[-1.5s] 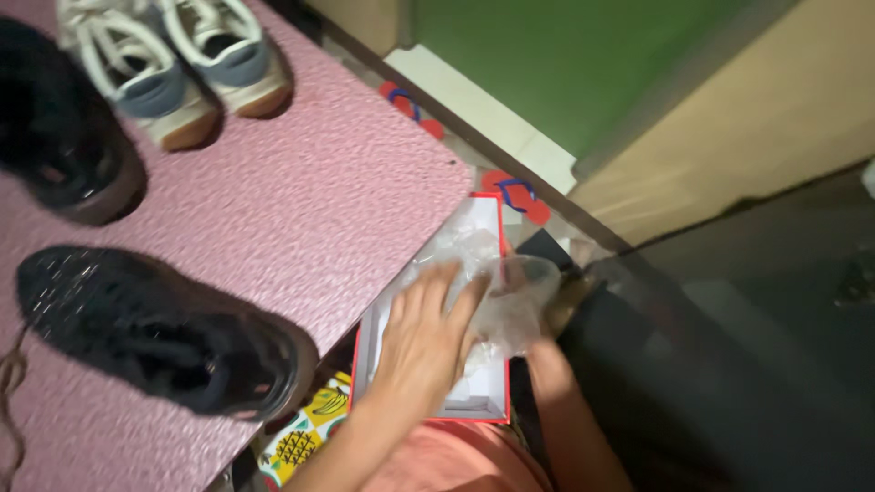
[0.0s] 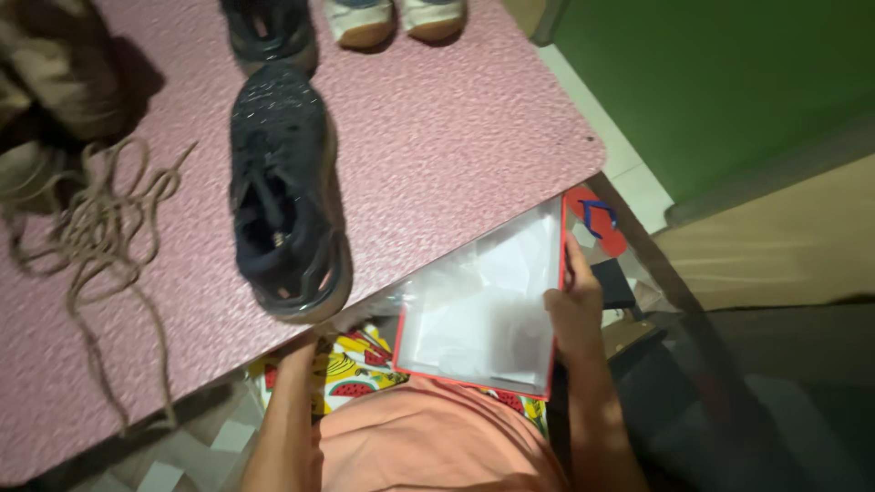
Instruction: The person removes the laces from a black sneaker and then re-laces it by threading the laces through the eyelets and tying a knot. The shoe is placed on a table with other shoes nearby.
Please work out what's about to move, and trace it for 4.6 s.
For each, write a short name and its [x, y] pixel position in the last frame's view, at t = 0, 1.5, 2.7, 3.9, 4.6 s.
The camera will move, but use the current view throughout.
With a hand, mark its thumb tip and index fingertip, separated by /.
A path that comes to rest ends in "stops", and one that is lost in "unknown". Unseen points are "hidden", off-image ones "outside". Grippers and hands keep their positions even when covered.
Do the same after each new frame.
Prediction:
red shoebox with white lining: [485, 301] [538, 308] [674, 312] [520, 117] [543, 103]
red shoebox lid: hidden [461, 282] [572, 262] hidden [549, 248]
clear plastic wrap: [383, 301] [439, 296] stops
left hand: [311, 305]/[306, 300] [464, 385]/[494, 372] [551, 428]/[563, 417] [459, 281]/[479, 244] [478, 274]/[431, 183]
right hand: [551, 296]/[563, 231] [588, 327]/[565, 294] [696, 342]/[665, 302] [641, 69]/[613, 59] [627, 95]/[617, 88]

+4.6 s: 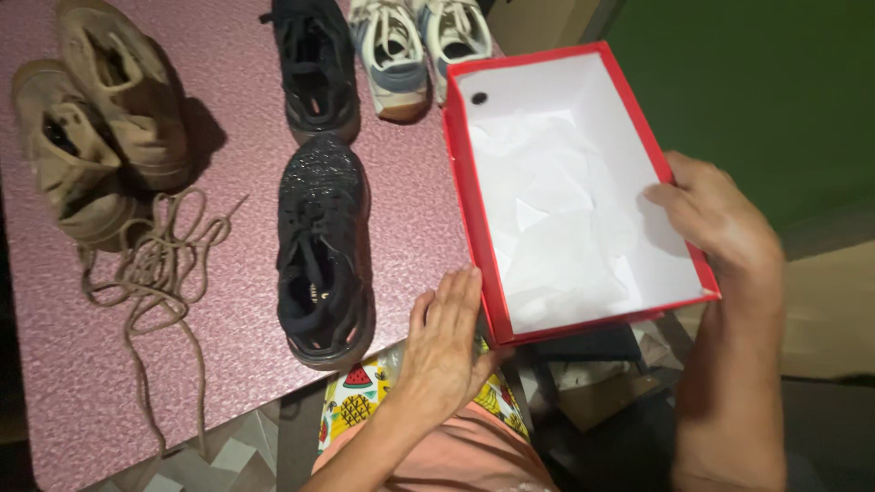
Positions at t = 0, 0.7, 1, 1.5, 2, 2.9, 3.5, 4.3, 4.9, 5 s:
red shoebox with white lining: [571, 198] [561, 192] [559, 190] [552, 187] [550, 186] [548, 183] [551, 208] [555, 221] [539, 201] [495, 206]
red shoebox lid: [574, 332] [573, 322] [577, 322] [586, 320] [579, 319] [602, 316] [530, 324] [443, 333] [607, 253] [633, 241]
left hand: [505, 352]/[466, 268] [510, 334]/[461, 253] [509, 331]/[516, 279] [512, 324]/[512, 311] [525, 320]/[516, 310] [549, 331]/[566, 300] [509, 359]/[542, 333] [611, 426]/[604, 403] [582, 468]/[582, 418] [574, 443]/[570, 410]
right hand: [652, 193]/[642, 183] [646, 191]/[639, 172] [640, 192]/[629, 169] [597, 322]/[619, 293] [586, 320]/[642, 288] [583, 323]/[619, 290] [645, 301]/[643, 271] [638, 276]/[612, 259] [630, 248]/[632, 217] [628, 248]/[649, 205]

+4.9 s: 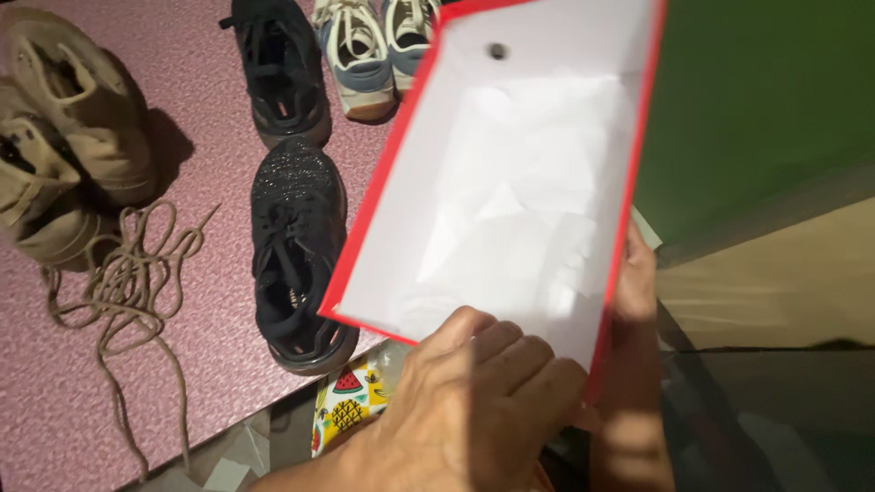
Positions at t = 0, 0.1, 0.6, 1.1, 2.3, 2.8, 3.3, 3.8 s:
red shoebox with white lining: [503, 191] [460, 199] [422, 206] [423, 211] [351, 253] [350, 246] [355, 239] [356, 251]
red shoebox lid: [580, 243] [604, 229] [559, 226] [540, 221] stops
black sneaker: [301, 253] [301, 253] [301, 253] [296, 265] [197, 294] [200, 279] [157, 321] [213, 269]
left hand: [563, 450]/[559, 400] [553, 426]/[547, 393] [500, 329]/[492, 302] [280, 276]/[254, 218] [173, 314]/[141, 263] [250, 371]/[221, 316] [91, 394]/[76, 388] [108, 386]/[110, 345]
right hand: [603, 237]/[602, 206] [601, 237]/[618, 194] [576, 218]/[560, 178] [519, 224]/[511, 156] [459, 250]/[434, 183] [456, 262]/[436, 203] [456, 259]/[430, 212] [418, 233]/[419, 154]

